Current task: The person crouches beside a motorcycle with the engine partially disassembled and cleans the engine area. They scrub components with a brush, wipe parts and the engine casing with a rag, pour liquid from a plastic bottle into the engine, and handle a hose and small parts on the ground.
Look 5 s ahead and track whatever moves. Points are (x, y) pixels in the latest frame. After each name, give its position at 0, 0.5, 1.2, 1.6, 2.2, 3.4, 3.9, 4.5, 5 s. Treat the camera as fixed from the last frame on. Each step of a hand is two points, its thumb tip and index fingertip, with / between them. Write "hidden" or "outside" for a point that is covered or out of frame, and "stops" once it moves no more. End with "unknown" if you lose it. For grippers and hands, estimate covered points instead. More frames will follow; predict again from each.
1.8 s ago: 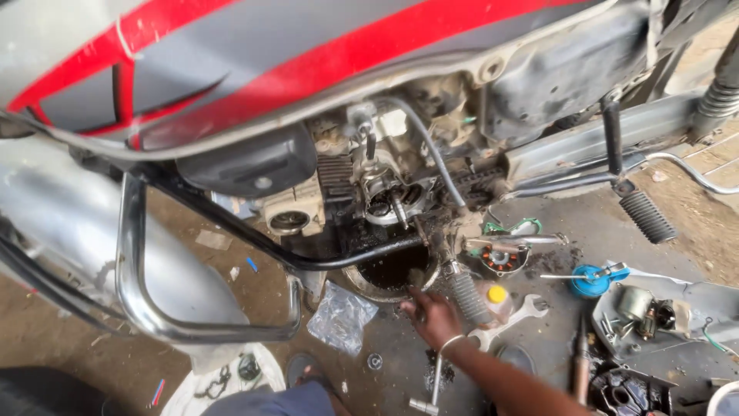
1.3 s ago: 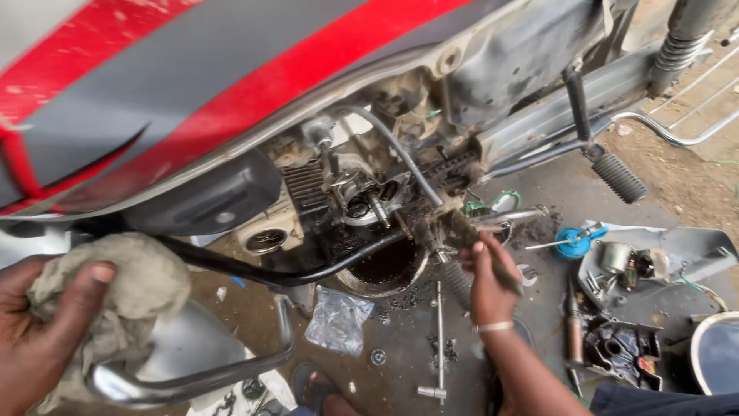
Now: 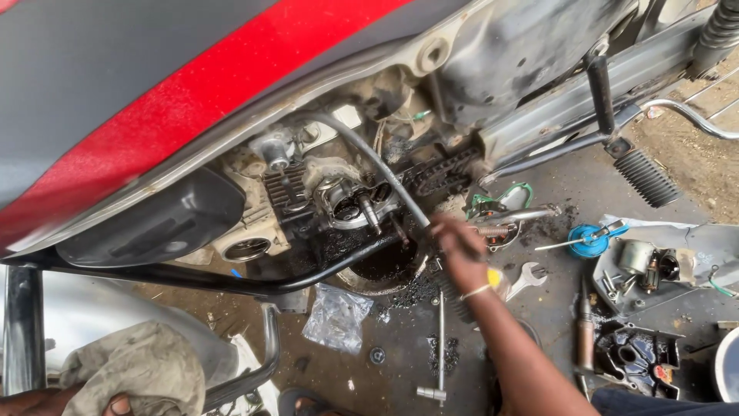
dirty grey-beige rag: hidden hidden (134, 373) (137, 371) (141, 379) (168, 368) (164, 372) (157, 382) (170, 376)
dark-handled cleaning brush: (457, 237) (460, 237) (476, 225) (428, 245) (473, 223) (396, 305) (408, 252) (425, 267) (440, 234)
right hand: (449, 223)/(445, 213) (439, 236)/(430, 230) (463, 223)/(454, 218) (439, 244)/(431, 233) (460, 224)/(454, 215) (395, 321)/(391, 309) (399, 253)/(404, 248) (427, 275)/(429, 258) (451, 218)/(443, 210)

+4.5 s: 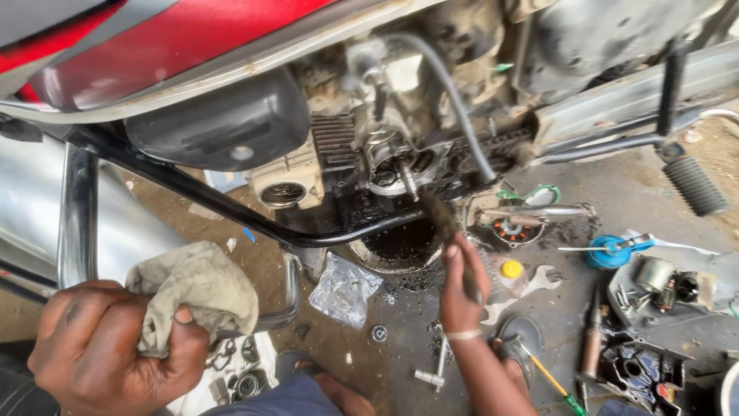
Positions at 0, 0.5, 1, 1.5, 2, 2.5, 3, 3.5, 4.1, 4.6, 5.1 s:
dirty grey-beige rag: (194, 291) (203, 290) (207, 286) (200, 289) (211, 284) (223, 284) (222, 276) stops
dark-handled cleaning brush: (453, 243) (468, 216) (483, 207) (438, 231) (415, 234) (389, 250) (386, 239) (380, 245) (411, 228) (430, 237) (411, 250)
left hand: (175, 306)/(145, 309) (187, 310)/(158, 308) (193, 309)/(161, 305) (192, 303)/(165, 307) (202, 304)/(175, 307) (214, 301)/(191, 311) (221, 300)/(199, 317) (227, 296)/(212, 299) (224, 298)/(208, 312) stops
right hand: (454, 250)/(457, 235) (483, 201)/(475, 193) (466, 196)/(460, 191) (422, 227)/(422, 217) (408, 235)/(407, 222) (387, 244)/(387, 227) (385, 239)/(383, 226) (371, 253)/(368, 239) (389, 234)/(391, 223) (411, 241)/(417, 230) (402, 256)/(408, 244)

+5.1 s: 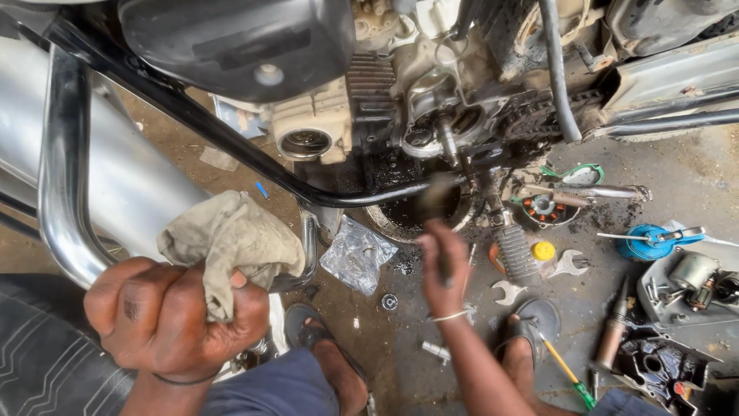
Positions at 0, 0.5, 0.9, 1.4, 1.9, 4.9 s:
dark-handled cleaning brush: (440, 231) (441, 231) (444, 227) (459, 216) (425, 234) (448, 246)
green and yellow screwdriver: (563, 367) (563, 367) (563, 367) (563, 367) (563, 367) (579, 362)
left hand: (234, 273)/(208, 289) (238, 279)/(204, 295) (237, 278)/(204, 286) (240, 280)/(203, 290) (237, 279)/(204, 291) (232, 284)/(184, 280)
right hand: (429, 236)/(437, 224) (428, 241)/(432, 229) (427, 235)/(431, 223) (441, 223)/(445, 215) (420, 242)/(421, 233) (594, 383)/(589, 376)

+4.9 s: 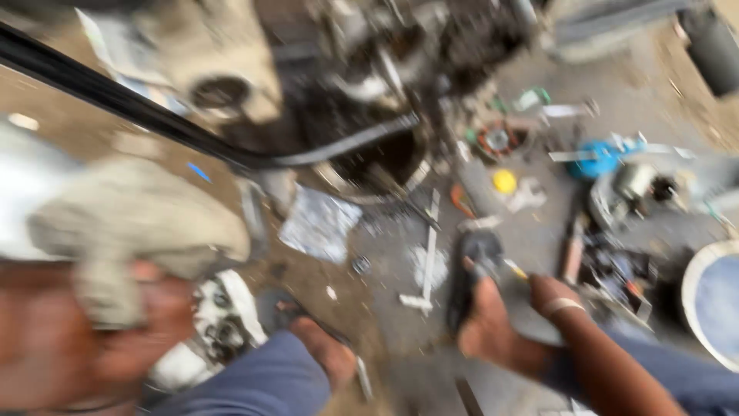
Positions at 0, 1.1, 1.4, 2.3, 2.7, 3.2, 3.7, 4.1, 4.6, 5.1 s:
dirty grey-beige rag: (136, 225) (92, 216) (114, 213) (2, 181) (9, 173) (14, 170) (56, 168) (41, 193) (45, 171) (56, 207)
green and yellow screwdriver: (523, 275) (484, 106) (512, 100) (489, 106) (468, 104) (458, 110) (456, 125) (459, 122) (476, 123) (476, 111)
left hand: (141, 259)/(77, 265) (79, 246)/(53, 268) (116, 245)/(88, 271) outside outside outside outside/(20, 247) (9, 205)/(25, 226) outside/(13, 217) (35, 229)/(2, 245)
right hand: (536, 289)/(531, 284) (461, 115)/(438, 91) (491, 106)/(474, 86) (488, 116)/(481, 85) (463, 128)/(468, 85) (460, 112)/(448, 109) (451, 112)/(445, 114) (449, 110)/(436, 114) (466, 113)/(458, 118) (472, 110)/(468, 106)

